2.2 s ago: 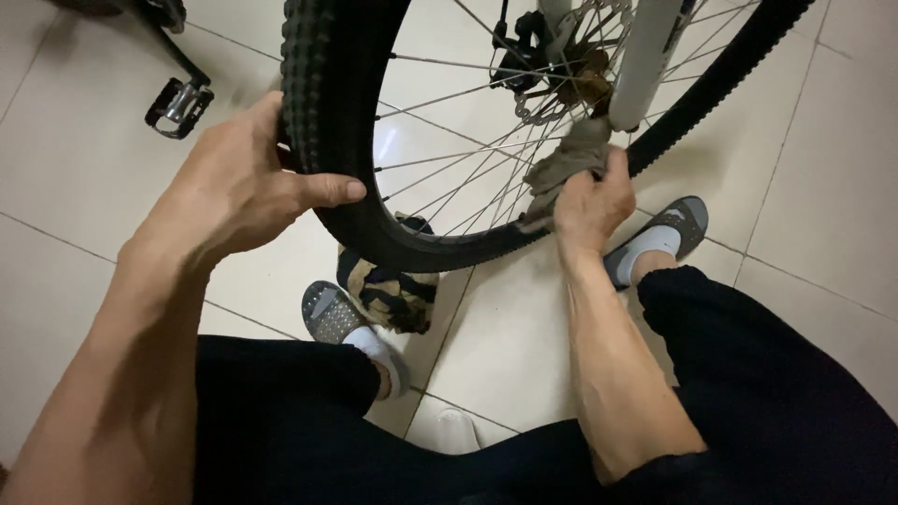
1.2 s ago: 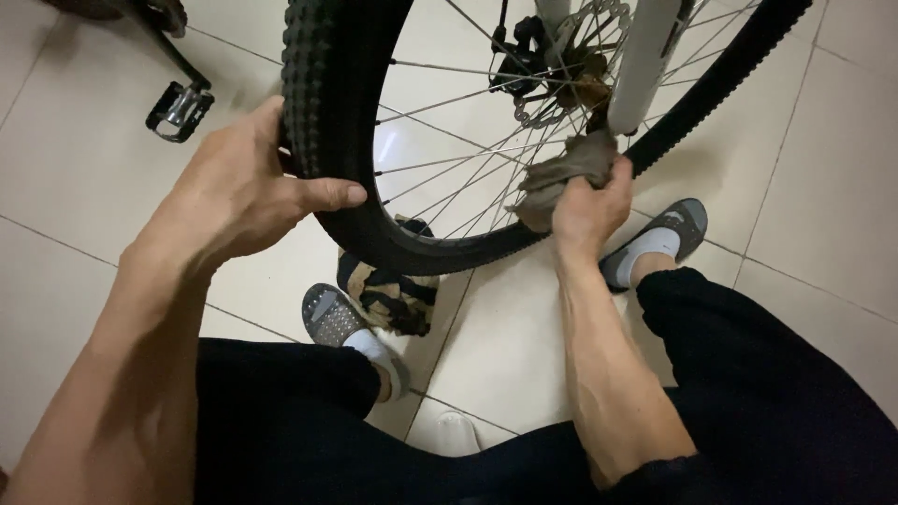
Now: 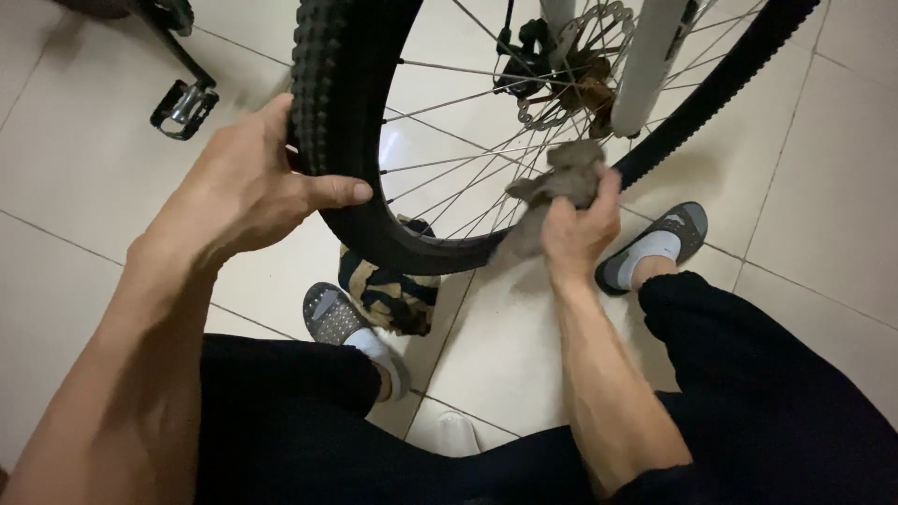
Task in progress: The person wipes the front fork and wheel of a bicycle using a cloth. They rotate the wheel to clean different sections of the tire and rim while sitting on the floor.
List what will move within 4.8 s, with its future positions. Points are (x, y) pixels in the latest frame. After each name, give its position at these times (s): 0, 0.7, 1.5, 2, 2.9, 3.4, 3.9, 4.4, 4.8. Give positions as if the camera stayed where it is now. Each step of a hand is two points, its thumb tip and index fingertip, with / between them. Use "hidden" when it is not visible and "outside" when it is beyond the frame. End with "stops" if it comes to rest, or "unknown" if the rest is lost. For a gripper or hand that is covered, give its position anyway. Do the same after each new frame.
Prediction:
gray-brown cleaning cloth: (556, 189) (549, 183) (537, 201) (491, 240) (532, 209) (478, 237) (497, 201) (505, 198) (441, 235)
right hand: (567, 203)/(589, 162) (574, 184)/(575, 157) (560, 214)/(564, 180) (505, 235)/(504, 222) (525, 227)/(542, 196) (497, 247)/(483, 222) (508, 225)/(496, 189) (511, 215)/(504, 183) (457, 247)/(438, 232)

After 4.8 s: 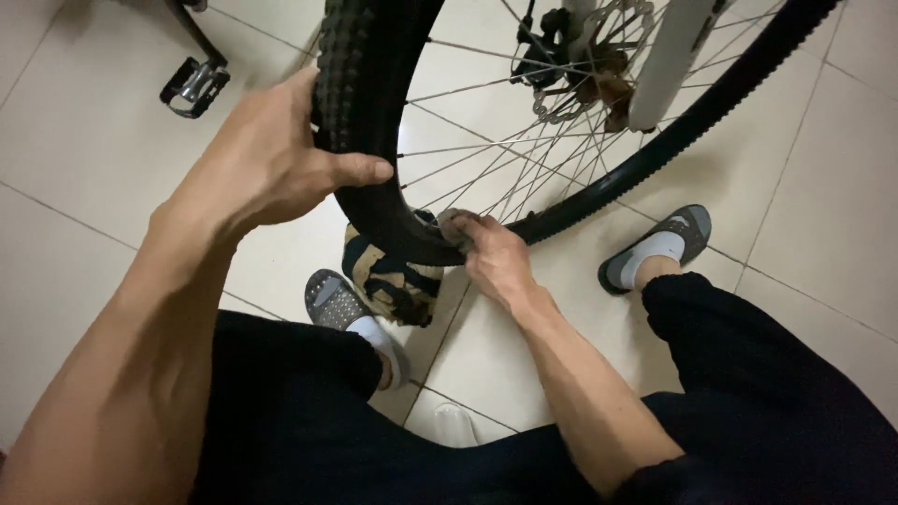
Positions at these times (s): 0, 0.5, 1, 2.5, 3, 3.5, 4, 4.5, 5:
gray-brown cleaning cloth: (457, 227) (554, 185) (530, 214) (515, 199) (492, 205) (441, 231) (488, 150) (501, 152) (462, 163)
right hand: (473, 240)/(454, 225) (567, 197)/(582, 165) (539, 225)/(548, 196) (522, 206)/(518, 174) (519, 175)/(514, 165) (448, 223)/(441, 206) (498, 167)/(485, 126) (523, 150)/(509, 120) (495, 181)/(477, 125)

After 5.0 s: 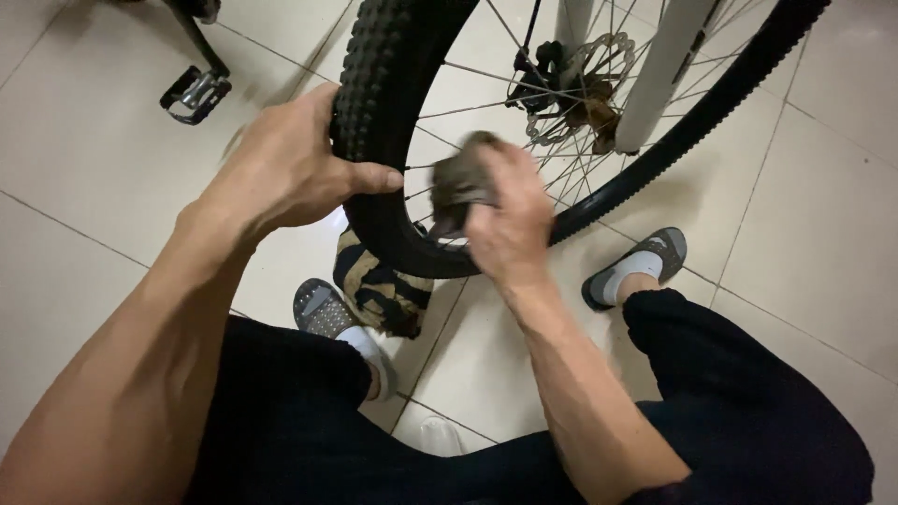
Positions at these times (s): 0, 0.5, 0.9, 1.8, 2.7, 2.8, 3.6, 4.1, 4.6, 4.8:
gray-brown cleaning cloth: (460, 182) (543, 173) (573, 155) (543, 176) (444, 218) (459, 217) (466, 213) (518, 198) (434, 189) (493, 195)
right hand: (490, 201)/(476, 149) (550, 196)/(559, 159) (582, 176)/(589, 136) (561, 189)/(573, 164) (455, 230)/(458, 207) (471, 221)/(475, 199) (479, 209)/(492, 187) (528, 204)/(545, 166) (450, 188)/(441, 155) (516, 192)/(516, 155)

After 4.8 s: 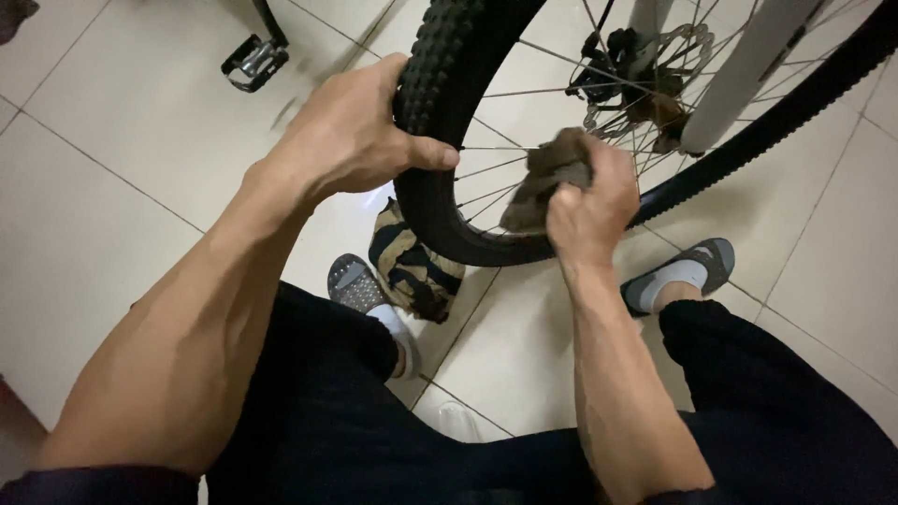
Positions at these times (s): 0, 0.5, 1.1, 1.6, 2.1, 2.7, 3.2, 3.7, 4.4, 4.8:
gray-brown cleaning cloth: (549, 178) (475, 203) (547, 190) (588, 215) (521, 221) (506, 226) (529, 218) (580, 209) (555, 229) (559, 234)
left hand: (450, 168)/(421, 104) (449, 164)/(426, 117) (455, 166)/(439, 112) (457, 166)/(442, 114) (452, 164)/(440, 110) (456, 164)/(440, 116) (458, 167)/(438, 115) (458, 163)/(438, 108) (461, 165)/(446, 104) (459, 162)/(445, 98)
right hand: (574, 177)/(577, 138) (480, 216)/(470, 193) (553, 199)/(577, 172) (618, 213)/(633, 193) (529, 229)/(524, 205) (529, 242)/(509, 218) (543, 235)/(531, 209) (587, 220)/(595, 190) (566, 226)/(568, 207) (575, 233)/(570, 216)

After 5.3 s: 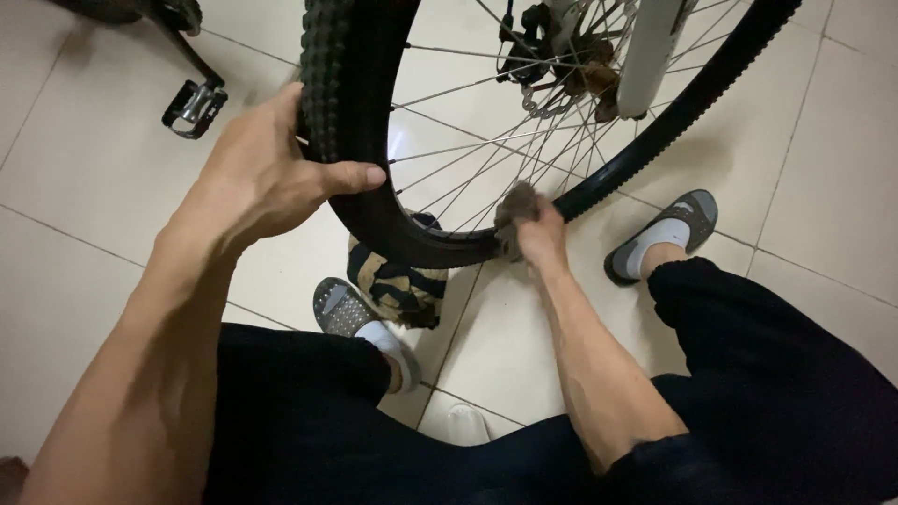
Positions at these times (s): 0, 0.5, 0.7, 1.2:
gray-brown cleaning cloth: (514, 217) (491, 234) (504, 246) outside
left hand: (374, 183)/(350, 119) (378, 184)/(351, 125) (372, 183)/(347, 123) (367, 184)/(328, 142)
right hand: (520, 221)/(519, 199) (482, 257)/(478, 235) (527, 225)/(530, 217) (677, 13)/outside

